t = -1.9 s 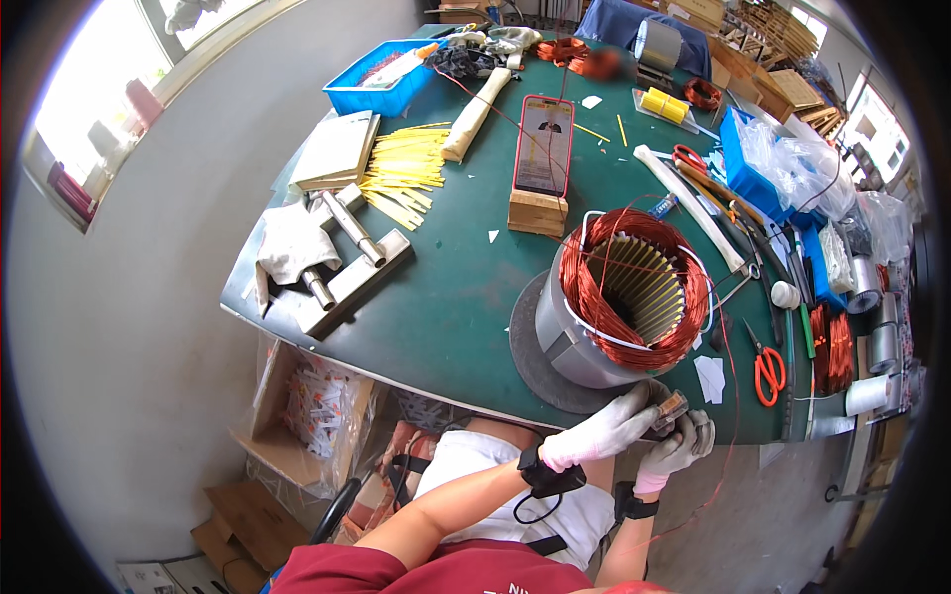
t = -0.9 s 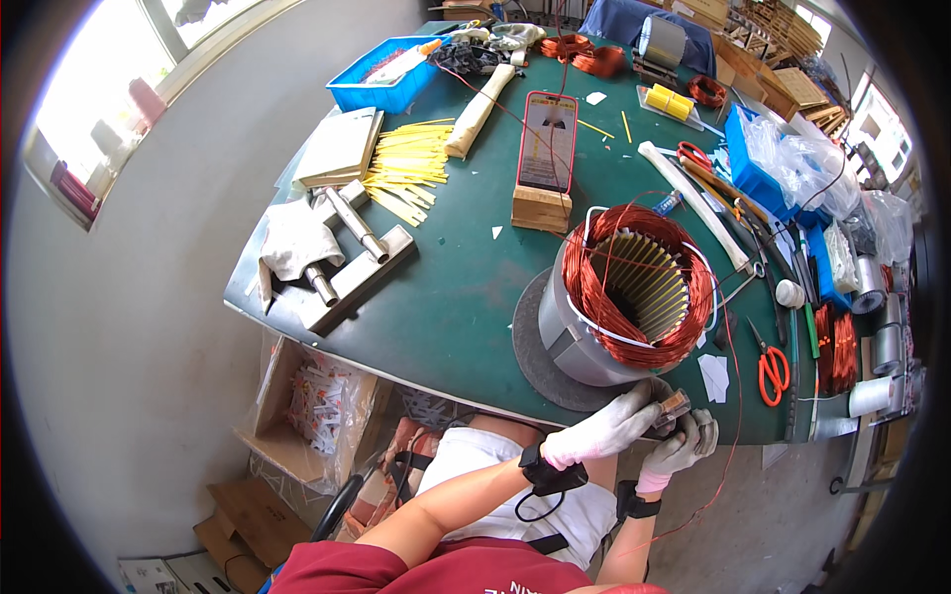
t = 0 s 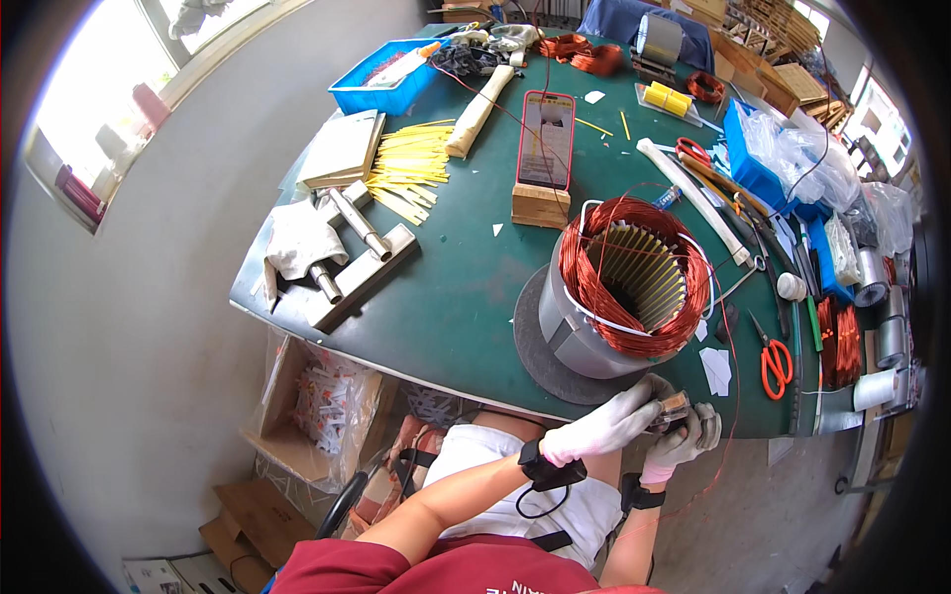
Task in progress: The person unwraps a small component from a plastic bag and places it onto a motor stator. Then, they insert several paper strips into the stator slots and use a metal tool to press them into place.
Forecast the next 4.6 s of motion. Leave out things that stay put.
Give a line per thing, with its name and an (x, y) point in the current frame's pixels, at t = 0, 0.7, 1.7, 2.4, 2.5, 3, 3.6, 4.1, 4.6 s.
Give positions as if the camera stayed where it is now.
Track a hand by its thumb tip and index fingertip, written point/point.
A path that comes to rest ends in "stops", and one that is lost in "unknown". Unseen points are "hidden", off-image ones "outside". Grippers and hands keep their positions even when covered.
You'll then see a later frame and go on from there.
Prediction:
small tan block in clear plastic wrapper: (673, 407) (500, 306) (553, 551) (554, 581) (563, 575) (597, 584) (593, 588) (582, 579) (542, 437)
left hand: (654, 405)/(667, 398) (488, 326)/(484, 290) (494, 557)/(510, 531) outside/(537, 558) outside/(565, 550) (527, 563)/(572, 562) (528, 568)/(536, 558) (533, 569)/(559, 549) (501, 445)/(493, 421)

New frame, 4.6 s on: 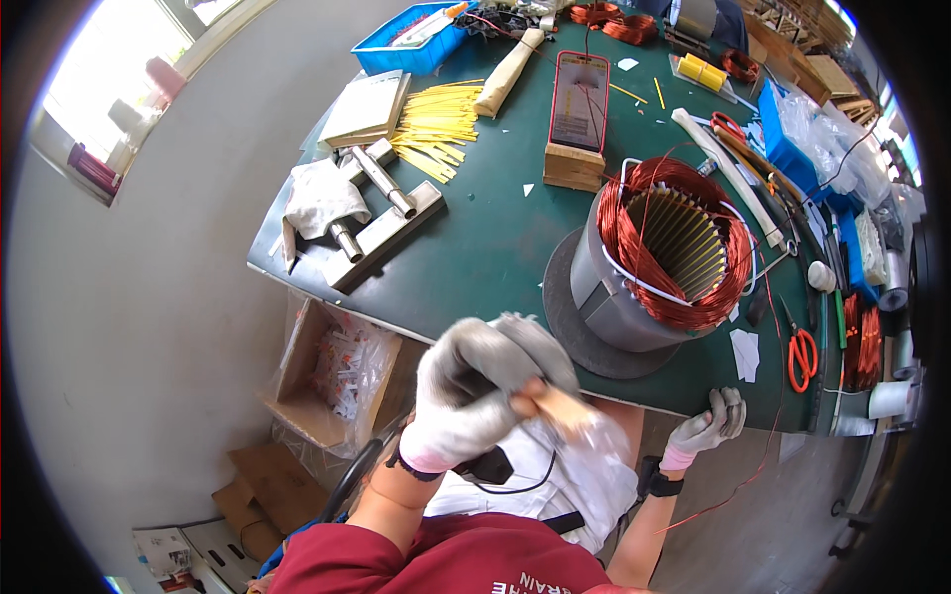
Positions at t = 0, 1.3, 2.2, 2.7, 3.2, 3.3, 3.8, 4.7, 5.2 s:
small tan block in clear plastic wrapper: (571, 414) (602, 432) (599, 426) (598, 430) (593, 416) (595, 411) (589, 403) (579, 396) (587, 414)
left hand: (524, 421)/(516, 394) (571, 435)/(580, 426) (579, 438)/(579, 427) (572, 426)/(577, 412) (567, 409)/(579, 401) (566, 405)/(581, 397) (565, 396)/(576, 392) (559, 381)/(564, 370) (570, 400)/(574, 383)
right hand: (711, 414)/(718, 390) (617, 444)/(650, 398) (611, 440)/(643, 402) (620, 427)/(652, 381) (617, 415)/(652, 372) (619, 410)/(650, 364) (617, 412)/(621, 387) (605, 407)/(609, 377) (606, 396)/(606, 393)

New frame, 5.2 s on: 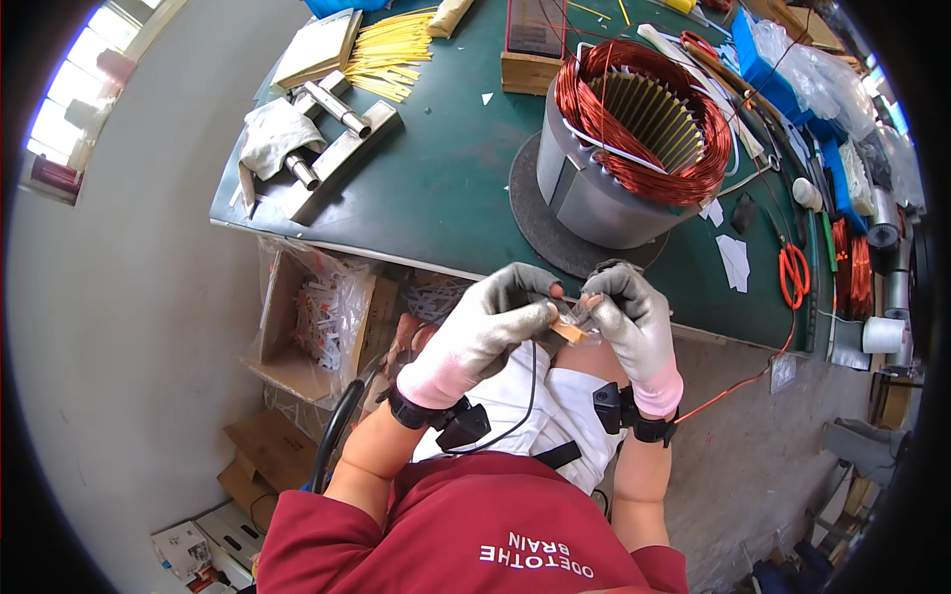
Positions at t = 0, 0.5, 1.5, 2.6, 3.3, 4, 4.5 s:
small tan block in clear plastic wrapper: (571, 324) (555, 309) (538, 511) hidden hidden hidden hidden
long thin metal scissors: (747, 178) (747, 178) (747, 178) (747, 178) (747, 178) (747, 178) (738, 196)
left hand: (550, 308)/(552, 291) (492, 305)/(486, 261) (458, 506)/(471, 447) (292, 306)/(281, 300) (419, 243)/(411, 207) (453, 259)/(455, 226) (461, 260)/(464, 230)
right hand: (589, 303)/(588, 301) (590, 315)/(586, 314) (579, 350)/(578, 343) (579, 351)/(576, 342) (733, 345)/(736, 341) (756, 324)/(761, 315) (744, 179)/(764, 166)

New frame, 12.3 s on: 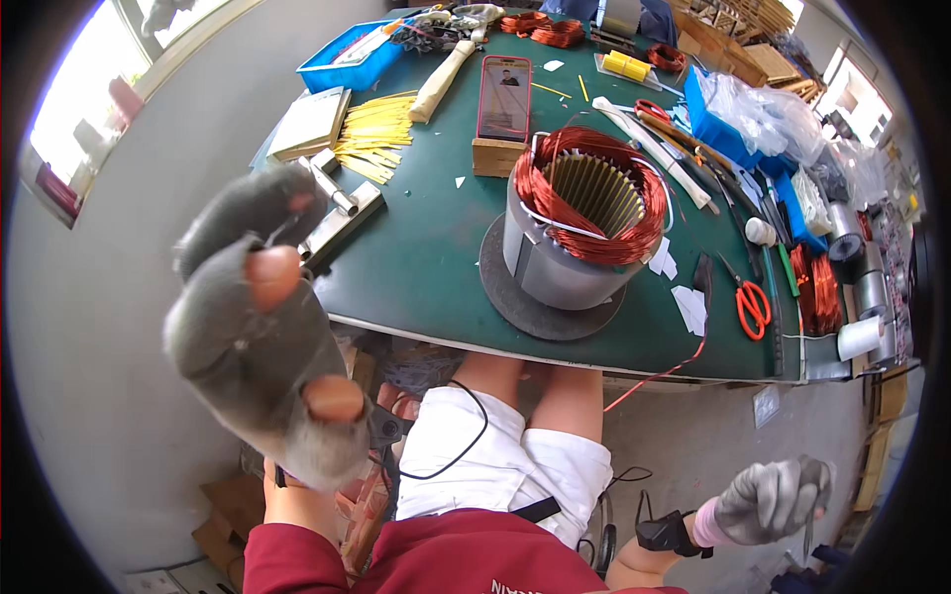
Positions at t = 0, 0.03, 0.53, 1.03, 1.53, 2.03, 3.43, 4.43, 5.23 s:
long thin metal scissors: (813, 520) (811, 528) (802, 515) (735, 349) (727, 247) stops
white paper strip: hidden hidden hidden hidden (678, 308) (678, 308) (644, 346) (503, 328) (457, 189)
white paper strip: hidden hidden hidden hidden (687, 309) (680, 304) (677, 295) (648, 363) (694, 128)
left hand: (328, 452)/(221, 255) (354, 423)/(260, 248) (475, 327)/(435, 238) (667, 236)/(715, 216) outside (657, 366)/(675, 331) (623, 387)/(627, 366) (487, 329)/(470, 268) (563, 115)/(561, 112)
right hand: (813, 509)/(809, 510) (814, 522)/(810, 522) (792, 551)/(789, 540) (749, 362)/(738, 354) (685, 328)/(696, 307) (687, 320)/(693, 293) (685, 327)/(680, 302) (657, 387)/(656, 376) (700, 135)/(690, 131)

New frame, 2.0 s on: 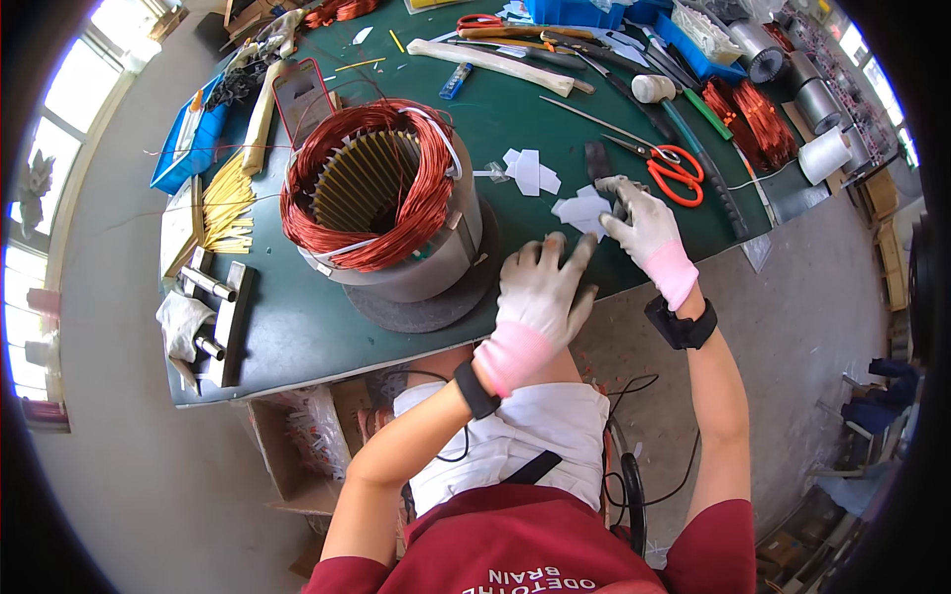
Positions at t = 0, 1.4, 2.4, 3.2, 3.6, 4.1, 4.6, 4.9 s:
white paper strip: (580, 217) (560, 277) (359, 361) (278, 242) (255, 201) hidden hidden hidden
white paper strip: (590, 206) (581, 200) (579, 287) (487, 21) (537, 41) (595, 47) (538, 137) (513, 117)
left hand: (586, 290)/(588, 245) (561, 324)/(552, 304) (352, 364)/(311, 317) (328, 107)/(331, 102) (266, 205)/(272, 191) (82, 277)/(82, 236) (374, 146)/(373, 118) (390, 141)/(392, 117)
right hand: (604, 221)/(599, 188) (605, 230)/(584, 208) (598, 309)/(591, 300) (493, 25)/(485, 28) (542, 42)/(524, 38) (601, 48)/(587, 44) (546, 145)/(535, 154) (531, 111)/(518, 127)

